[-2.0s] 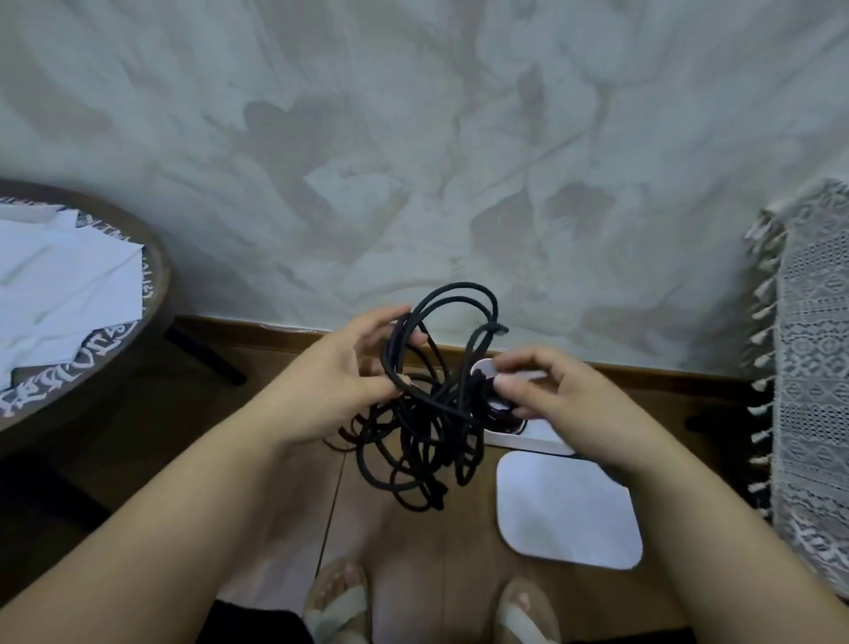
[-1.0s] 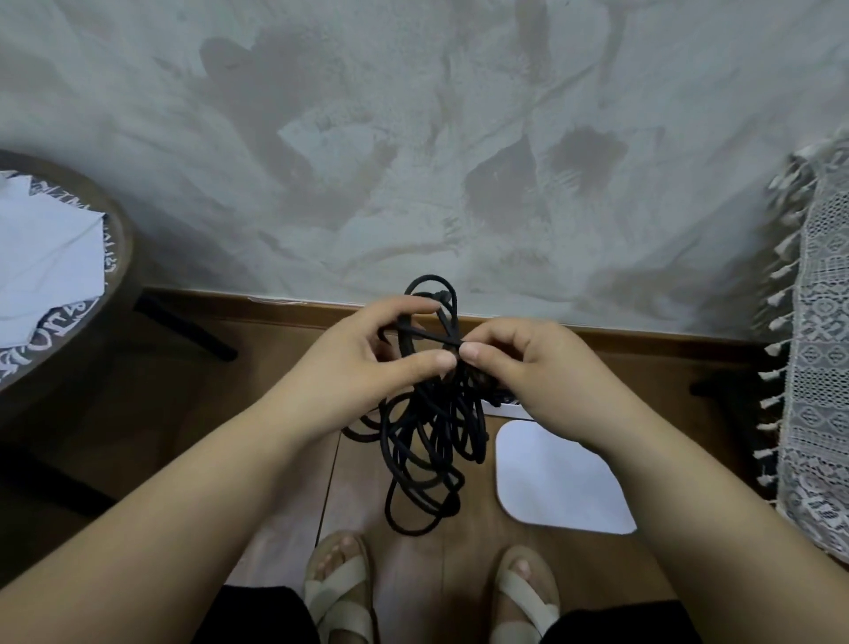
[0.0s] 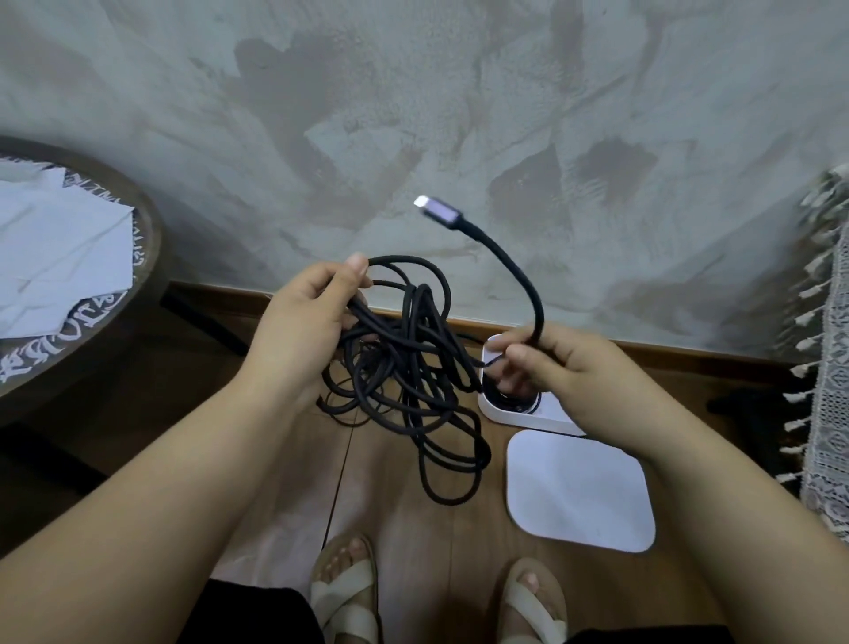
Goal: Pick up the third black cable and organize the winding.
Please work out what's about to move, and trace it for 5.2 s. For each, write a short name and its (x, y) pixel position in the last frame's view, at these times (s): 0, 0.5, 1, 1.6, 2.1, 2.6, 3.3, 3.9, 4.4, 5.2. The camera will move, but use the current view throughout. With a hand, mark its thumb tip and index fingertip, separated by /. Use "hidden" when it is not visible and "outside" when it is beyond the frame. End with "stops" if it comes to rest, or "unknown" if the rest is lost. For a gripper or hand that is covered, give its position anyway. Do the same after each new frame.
thick black braided USB cable: (414, 359) (419, 359) (410, 360) (424, 360) (424, 371) (423, 371) (426, 371) (394, 348) (405, 375) (422, 420)
left hand: (358, 250)/(371, 281) (359, 253)/(366, 285) (376, 328)/(382, 301) (387, 294)/(416, 274) (402, 292)/(428, 274) (383, 275)/(404, 263) (381, 269)/(402, 261) (319, 275)/(331, 267) (382, 290)/(395, 287) (388, 348)/(391, 348)
right hand: (506, 344)/(484, 349) (517, 319)/(489, 327) (494, 368)/(461, 344) (487, 351)/(475, 353) (441, 360)/(438, 364) (475, 341)/(456, 336) (464, 358)/(448, 360) (436, 382)/(449, 368) (407, 427)/(399, 431) (567, 273)/(556, 288)

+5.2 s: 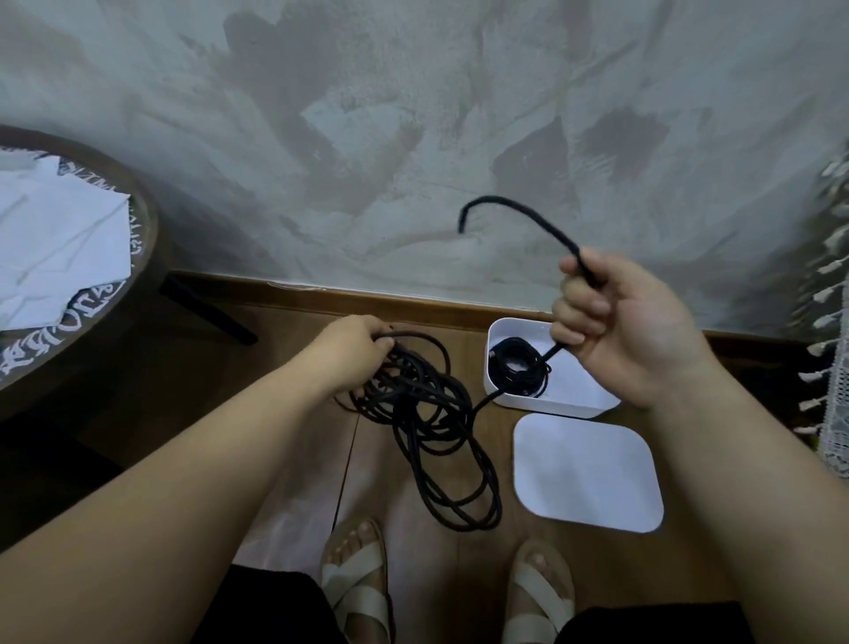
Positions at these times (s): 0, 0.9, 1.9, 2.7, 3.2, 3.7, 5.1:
thick black braided USB cable: (427, 405) (462, 458) (524, 484) (463, 467) (455, 453) (462, 489) (461, 449)
left hand: (391, 333)/(394, 333) (449, 265)/(455, 304) (472, 288)/(458, 302) (445, 269)/(443, 319) (415, 234)/(411, 274) (390, 221)/(411, 267) (401, 235)/(386, 280)
right hand: (575, 251)/(564, 267) (566, 236)/(553, 256) (443, 347)/(462, 374) (459, 289)/(465, 338) (452, 399)/(446, 399) (418, 378)/(433, 404) (452, 335)/(439, 364)

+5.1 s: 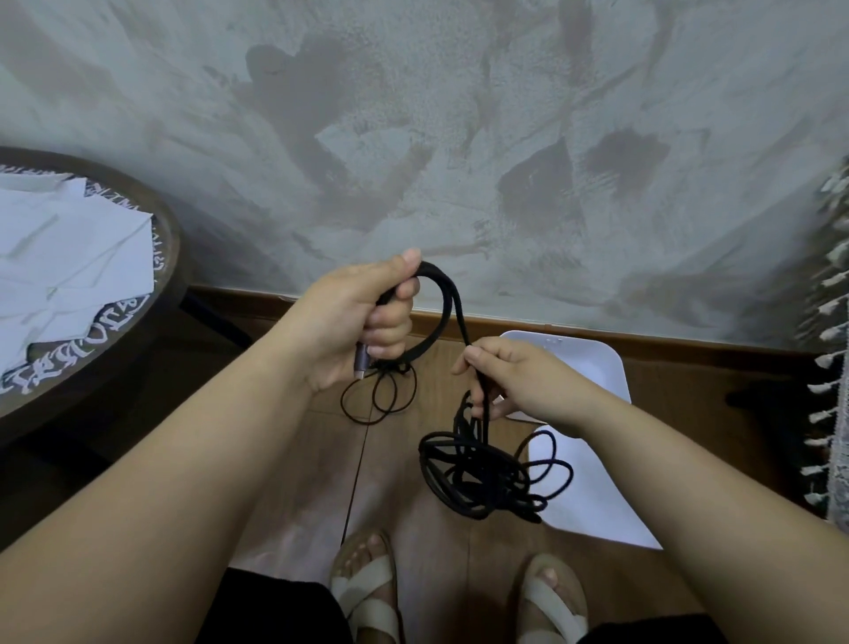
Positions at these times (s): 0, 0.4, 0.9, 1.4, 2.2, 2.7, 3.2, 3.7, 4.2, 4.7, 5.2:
thick black braided USB cable: (475, 458) (467, 421) (486, 432) (484, 416) (470, 432) (486, 425) (483, 412) (495, 442) (473, 425) (486, 435) (489, 431)
left hand: (418, 252)/(403, 294) (372, 225)/(381, 261) (375, 241)/(377, 277) (412, 293)/(399, 324) (464, 330)/(457, 374) (426, 313)/(410, 349) (437, 356)/(415, 392) (434, 343)/(424, 375) (443, 356)/(449, 387) (472, 402)/(442, 416) (472, 355)/(458, 375)
right hand: (464, 347)/(451, 375) (475, 371)/(462, 394) (509, 415)/(494, 419) (496, 360)/(498, 394) (491, 387)/(476, 378) (537, 398)/(500, 400) (536, 367)/(518, 385) (517, 389)/(505, 392) (501, 396)/(507, 364) (523, 373)/(516, 337) (534, 354)/(520, 321)

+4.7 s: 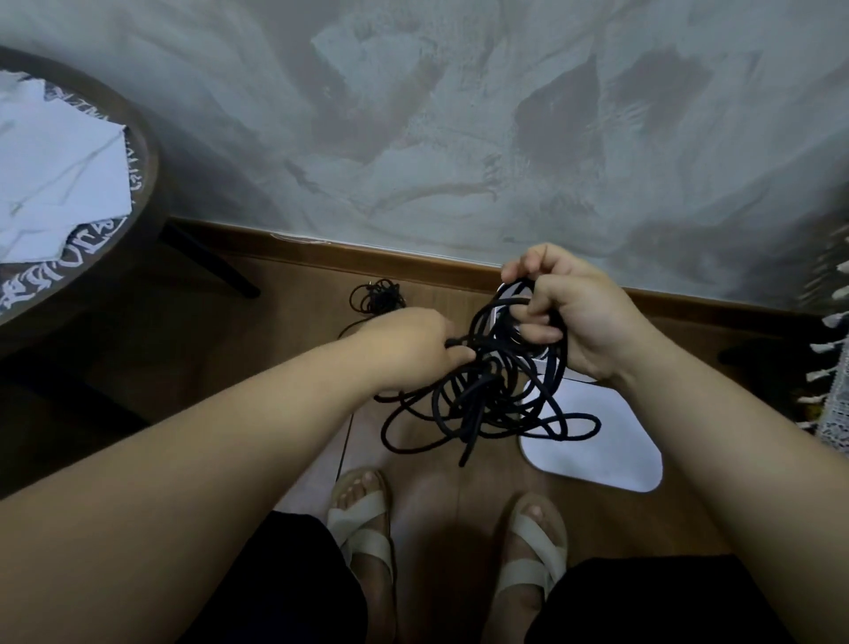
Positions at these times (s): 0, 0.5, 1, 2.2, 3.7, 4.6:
thick black braided USB cable: (491, 378) (494, 375) (466, 356) (494, 334) (484, 333) (459, 342)
left hand: (478, 345)/(445, 359) (481, 296)/(464, 318) (453, 261)/(424, 303) (463, 272)/(469, 305) (452, 252)/(454, 289) (448, 285)/(454, 311)
right hand: (535, 317)/(531, 276) (547, 297)/(537, 260) (499, 334)/(500, 309) (531, 249)/(533, 290) (535, 243)/(519, 283) (540, 269)/(523, 279)

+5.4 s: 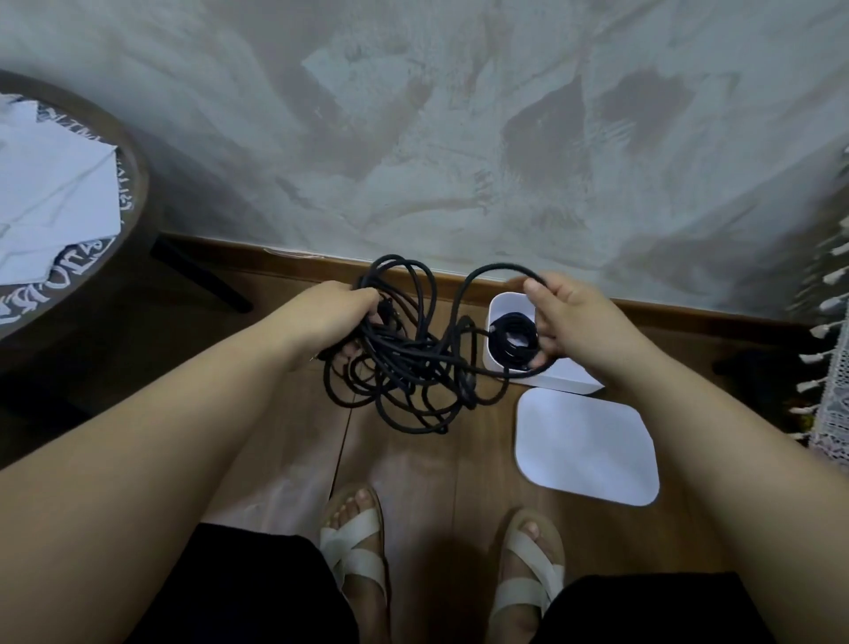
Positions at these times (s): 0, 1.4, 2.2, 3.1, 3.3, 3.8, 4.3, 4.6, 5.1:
thick black braided USB cable: (414, 352) (460, 432) (436, 437) (443, 422) (445, 414) (442, 421) (432, 420) (429, 426) (434, 437)
left hand: (373, 305)/(380, 333) (451, 341)/(471, 330) (456, 345)/(445, 288) (439, 346)/(441, 321) (470, 339)/(475, 351) (419, 248)/(434, 249) (468, 322)/(478, 335) (432, 307)/(433, 320) (484, 293)/(490, 334)
right hand: (525, 282)/(500, 290) (457, 310)/(450, 337) (454, 286)/(443, 308) (468, 257)/(460, 286) (493, 240)/(476, 264) (475, 288)/(462, 307) (497, 283)/(471, 297) (478, 328)/(468, 349) (527, 245)/(521, 273)

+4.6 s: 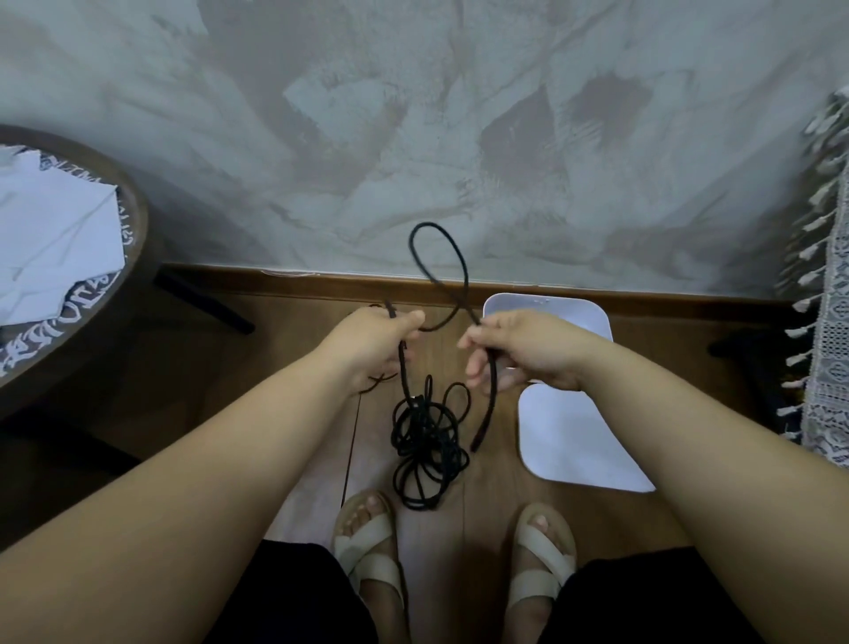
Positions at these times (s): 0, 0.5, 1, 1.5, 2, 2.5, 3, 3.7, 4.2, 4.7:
thick black braided USB cable: (427, 425) (428, 432) (426, 418) (423, 437) (426, 420) (421, 427) (424, 433) (463, 430) (479, 418) (443, 487)
left hand: (421, 312)/(424, 325) (465, 294)/(473, 332) (378, 171)/(416, 167) (450, 302)/(445, 326) (405, 208)/(416, 233) (344, 195)/(367, 215) (461, 312)/(438, 328) (407, 180)/(401, 229) (396, 162)/(401, 187) (344, 140)/(389, 207)
right hand: (465, 328)/(457, 349) (503, 246)/(500, 273) (440, 338)/(436, 360) (446, 339)/(462, 329) (505, 246)/(487, 269) (475, 331)/(471, 344) (452, 374)/(456, 370) (519, 198)/(502, 216) (509, 244)/(487, 271) (517, 238)/(490, 278)

